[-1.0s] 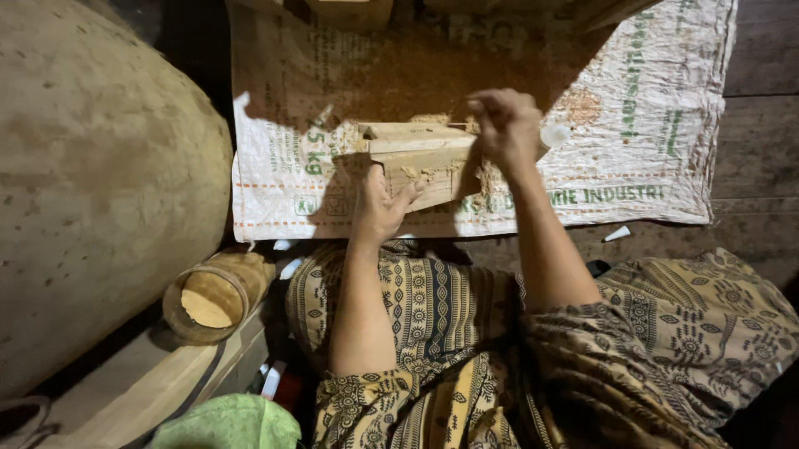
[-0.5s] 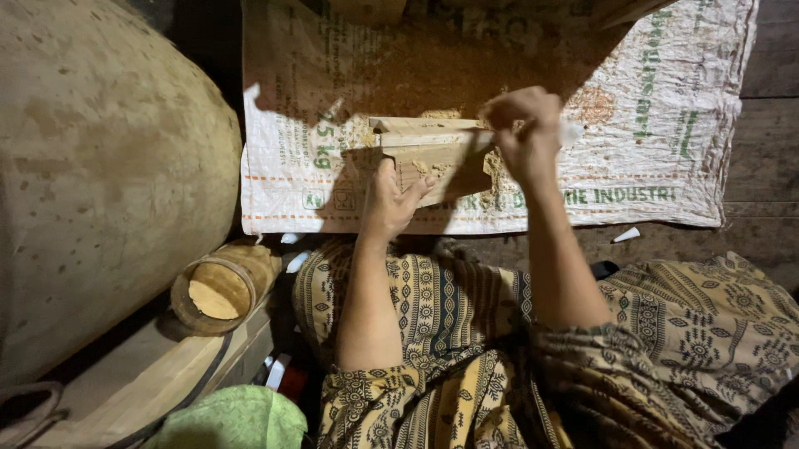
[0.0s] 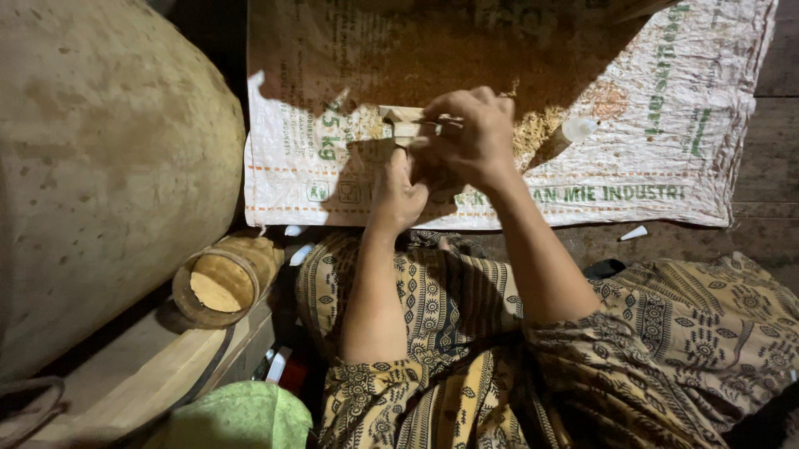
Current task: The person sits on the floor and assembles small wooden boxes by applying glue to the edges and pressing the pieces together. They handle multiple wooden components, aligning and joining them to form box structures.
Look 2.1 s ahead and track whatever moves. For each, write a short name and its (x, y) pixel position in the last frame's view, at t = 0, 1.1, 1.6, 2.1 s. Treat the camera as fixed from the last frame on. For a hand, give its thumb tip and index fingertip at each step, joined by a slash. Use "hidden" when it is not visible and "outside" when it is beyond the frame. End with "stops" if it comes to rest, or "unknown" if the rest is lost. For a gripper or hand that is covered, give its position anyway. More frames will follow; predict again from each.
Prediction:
right hand: (424, 136)/(432, 116) (418, 129)/(434, 103) (508, 123)/(512, 117) (495, 132)/(513, 110)

